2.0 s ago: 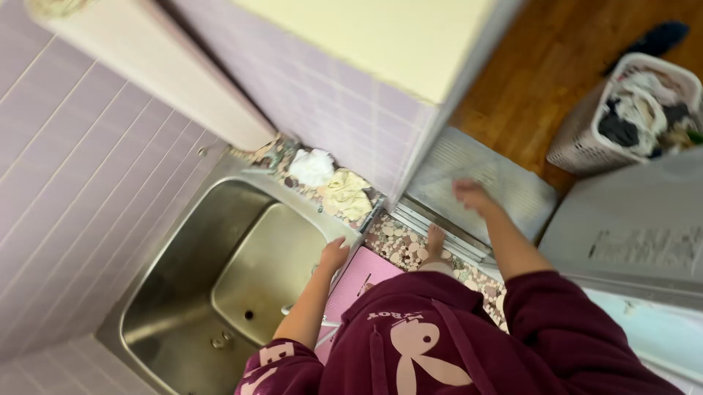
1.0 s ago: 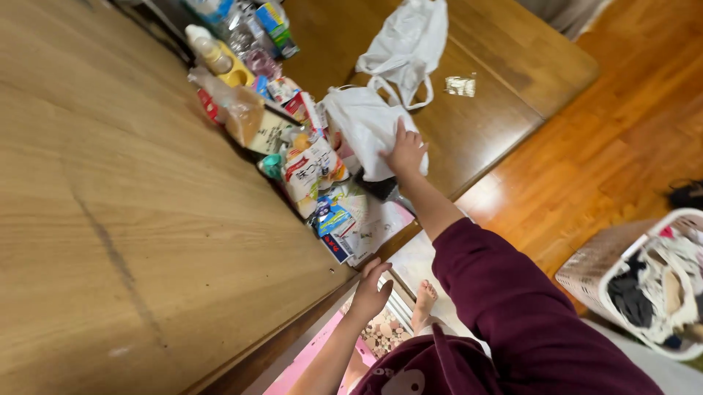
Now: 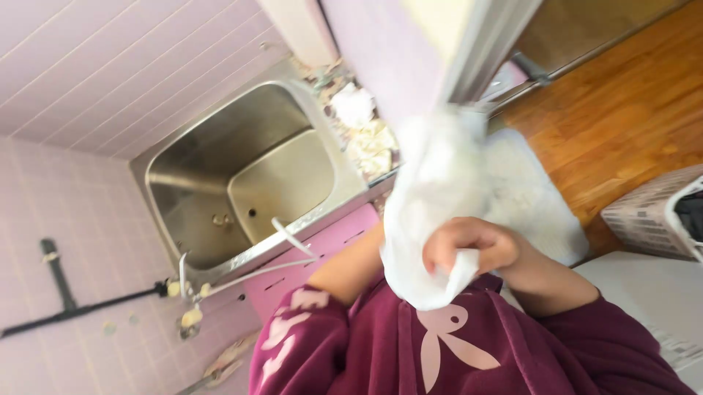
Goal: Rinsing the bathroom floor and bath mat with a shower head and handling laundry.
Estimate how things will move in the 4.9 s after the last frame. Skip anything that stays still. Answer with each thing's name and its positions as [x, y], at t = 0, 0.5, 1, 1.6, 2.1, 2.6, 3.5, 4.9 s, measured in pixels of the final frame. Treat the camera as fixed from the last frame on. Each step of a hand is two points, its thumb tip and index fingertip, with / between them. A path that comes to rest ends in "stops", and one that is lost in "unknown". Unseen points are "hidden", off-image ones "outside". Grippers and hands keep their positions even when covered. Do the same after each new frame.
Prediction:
white plastic bag: [431, 208] [321, 211] [322, 160] [259, 117] [263, 128] [298, 151] [285, 160] [246, 121]
crumpled white wipes: [353, 105] [353, 105] [353, 105] [353, 105] [353, 105] [353, 105] [363, 105] [294, 94]
left hand: [424, 173]/[436, 158] [302, 214]/[285, 194] [299, 182]/[293, 171] [227, 128]/[199, 114] [217, 134]/[210, 127] [262, 141]/[269, 140] [274, 173]/[280, 171] [230, 119]/[235, 115]
right hand: [495, 255]/[478, 266] [313, 190]/[310, 186] [272, 183]/[260, 166] [293, 134]/[283, 118] [323, 121]/[321, 133] [348, 135]/[349, 127] [372, 96]/[373, 110] [295, 120]/[300, 105]

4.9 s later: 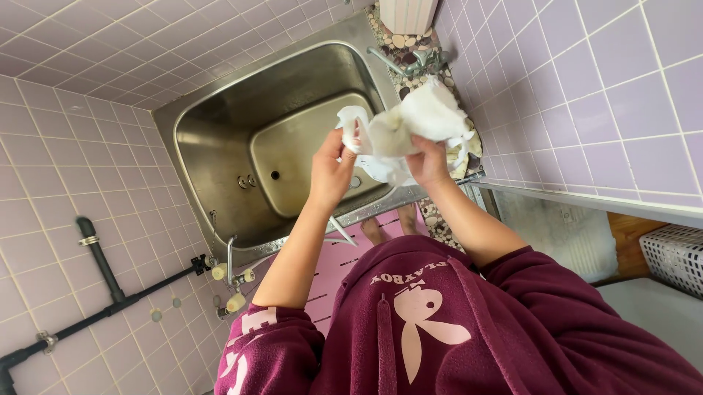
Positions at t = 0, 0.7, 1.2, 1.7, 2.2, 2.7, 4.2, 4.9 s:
white plastic bag: [376, 145] [388, 149] [369, 143] [356, 132] [354, 144] [323, 224] [287, 244] [320, 167]
white diaper: hidden [438, 76] [432, 90] [421, 74] [362, 137] hidden hidden hidden
left hand: [357, 140]/[358, 131] [365, 168]/[362, 149] [372, 171]/[362, 155] [361, 172]/[333, 135] [344, 200]/[314, 147] [300, 222]/[276, 190] [312, 226]/[310, 217] [343, 185]/[335, 183]
right hand: [419, 138]/[422, 116] [379, 167]/[368, 162] [435, 98]/[452, 83] [420, 92]/[430, 77] [325, 186]/[314, 175] [380, 195]/[378, 191] [401, 235]/[397, 236] [389, 193]/[392, 193]

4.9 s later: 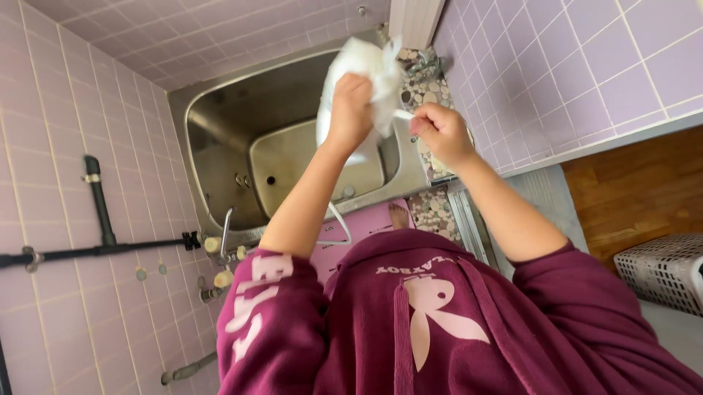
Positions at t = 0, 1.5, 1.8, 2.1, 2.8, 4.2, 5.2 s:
white plastic bag: [357, 88] [388, 145] [427, 150] [469, 175] [595, 268] outside [688, 81]
left hand: [378, 102]/[373, 94] [407, 159]/[421, 138] [428, 151]/[428, 146] [504, 170]/[501, 166] [680, 275]/[696, 273] outside [437, 254]/[414, 247]
right hand: [413, 124]/[415, 126] [420, 134]/[422, 125] [444, 145]/[447, 140] [498, 168]/[498, 164] [623, 264]/[630, 258] outside [507, 199]/[501, 197]

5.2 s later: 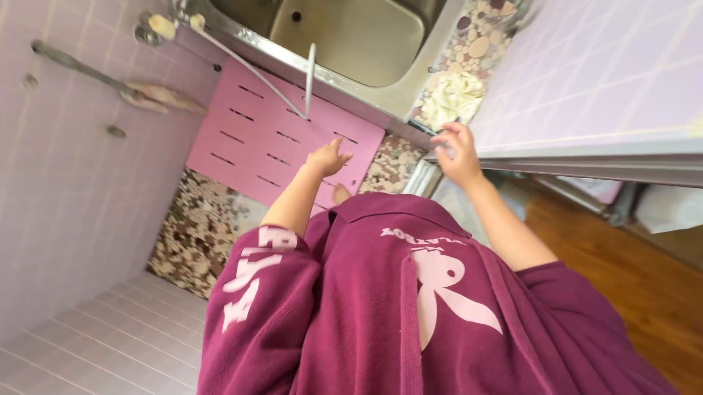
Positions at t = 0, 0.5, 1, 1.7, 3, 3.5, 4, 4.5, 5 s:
pale yellow cloth: [453, 99] [453, 99] [448, 88] [444, 95] outside outside outside outside outside
left hand: [349, 157]/[339, 139] [302, 166]/[299, 156] [310, 113]/[309, 107] [391, 111]/[397, 100] outside outside outside outside outside
right hand: [437, 152]/[433, 143] [442, 123]/[452, 116] [444, 103]/[480, 81] [451, 137]/[454, 133] outside outside outside outside outside

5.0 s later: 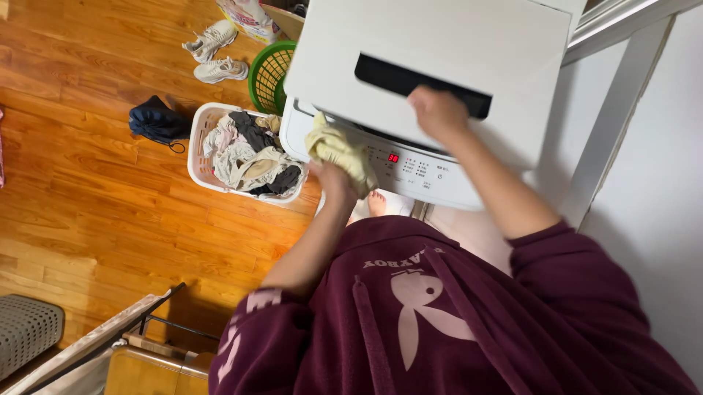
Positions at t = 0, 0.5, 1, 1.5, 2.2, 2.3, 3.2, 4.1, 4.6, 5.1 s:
white washing machine lid: [428, 64] [427, 62] [423, 82] [423, 82] hidden hidden hidden hidden hidden hidden
left hand: [331, 144]/[325, 137] [354, 141]/[345, 134] [401, 210]/[410, 186] [415, 231]/[416, 218] [541, 352]/[552, 345] [543, 331]/[549, 324] [612, 367]/[611, 360] outside outside outside
right hand: [415, 101]/[413, 100] [407, 94]/[409, 94] [428, 138]/[422, 119] [446, 267]/[449, 257] outside outside outside outside outside outside

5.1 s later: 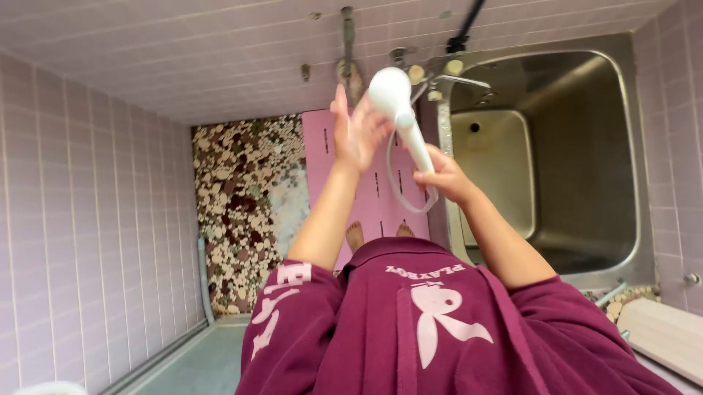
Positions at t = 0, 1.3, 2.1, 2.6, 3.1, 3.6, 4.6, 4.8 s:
white shower head with hose: [391, 92] [342, 107] [366, 90] [357, 77] [354, 78] [347, 63] [322, 169] [340, 149]
left hand: [344, 107]/[363, 97] [353, 117]/[345, 111] [371, 104]/[364, 100] [369, 89]/[360, 88] [368, 91]/[358, 92] [355, 93]/[347, 83] [293, 100]/[312, 109] [313, 96]/[328, 111]
right hand: [418, 173]/[409, 145] [458, 72]/[463, 72] [446, 94]/[459, 83] [456, 86]/[449, 76] [453, 89]/[454, 77] [349, 82]/[346, 80] [333, 189]/[329, 166] [345, 176]/[340, 155]

